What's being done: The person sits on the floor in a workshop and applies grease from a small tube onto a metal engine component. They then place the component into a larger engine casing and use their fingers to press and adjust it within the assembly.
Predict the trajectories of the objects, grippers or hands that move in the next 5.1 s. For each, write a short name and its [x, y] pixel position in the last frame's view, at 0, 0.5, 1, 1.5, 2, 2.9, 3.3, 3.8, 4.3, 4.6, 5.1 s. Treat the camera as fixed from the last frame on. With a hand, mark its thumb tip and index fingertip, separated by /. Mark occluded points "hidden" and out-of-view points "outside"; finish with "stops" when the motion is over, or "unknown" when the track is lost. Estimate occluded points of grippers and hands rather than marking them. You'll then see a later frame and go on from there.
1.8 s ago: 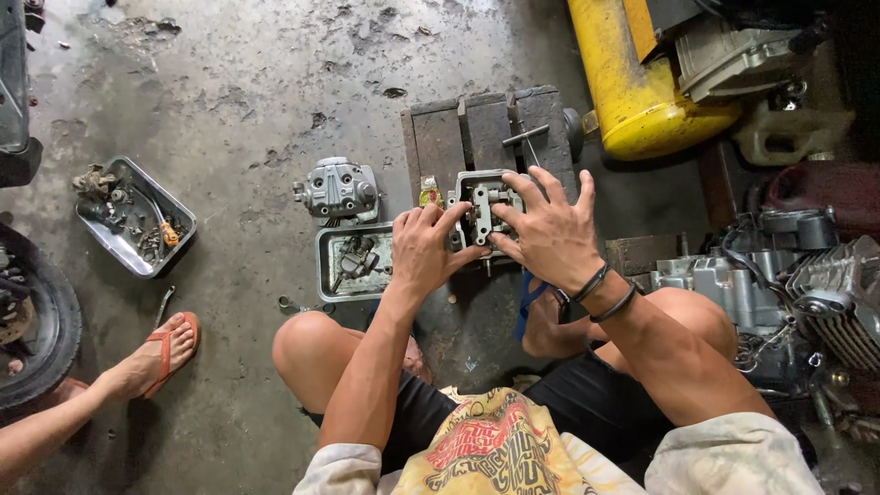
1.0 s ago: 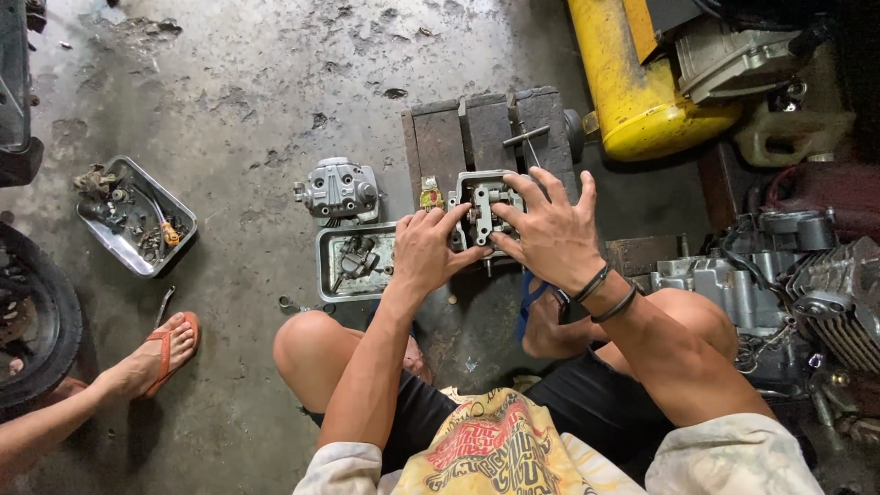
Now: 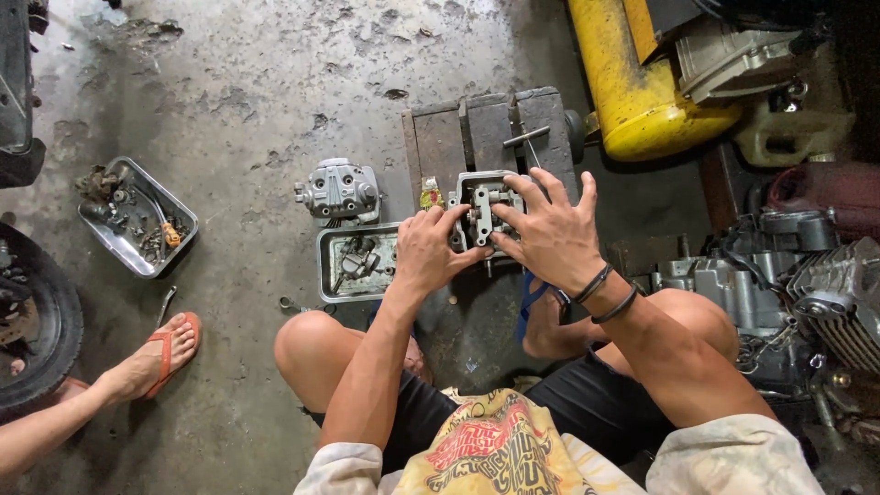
left hand: [489, 253]/[466, 208] [488, 251]/[466, 222] [488, 251]/[466, 227] [485, 251]/[465, 216] [485, 251]/[469, 209] [485, 252]/[465, 216] [483, 251]/[465, 227] [484, 251]/[466, 210] [483, 251]/[469, 230] [484, 252]/[468, 208] [484, 252]/[466, 222]

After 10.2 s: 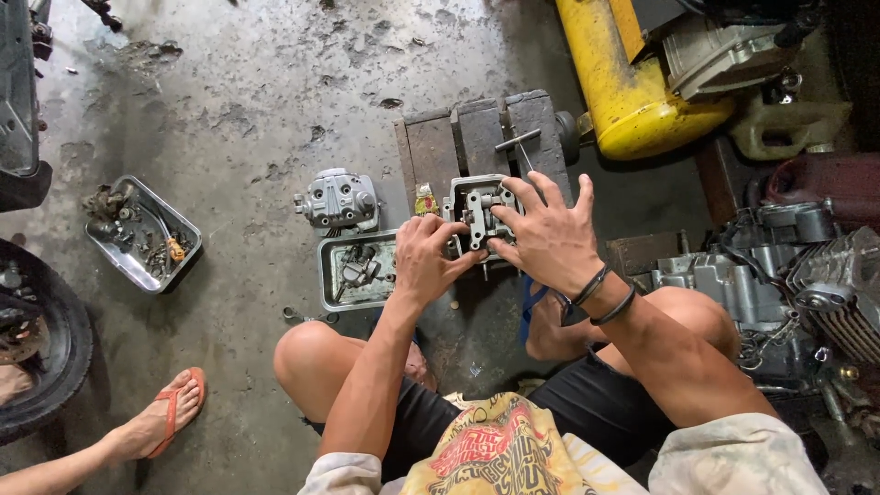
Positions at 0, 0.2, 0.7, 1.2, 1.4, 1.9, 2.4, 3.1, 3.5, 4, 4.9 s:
left hand: [484, 255]/[465, 233] [483, 255]/[464, 218] [483, 256]/[462, 214] [483, 255]/[462, 232] [484, 255]/[465, 227] [487, 255]/[460, 222] [490, 258]/[462, 207] [485, 251]/[466, 209] [490, 253]/[461, 220] [484, 254]/[463, 211] [484, 255]/[467, 219]

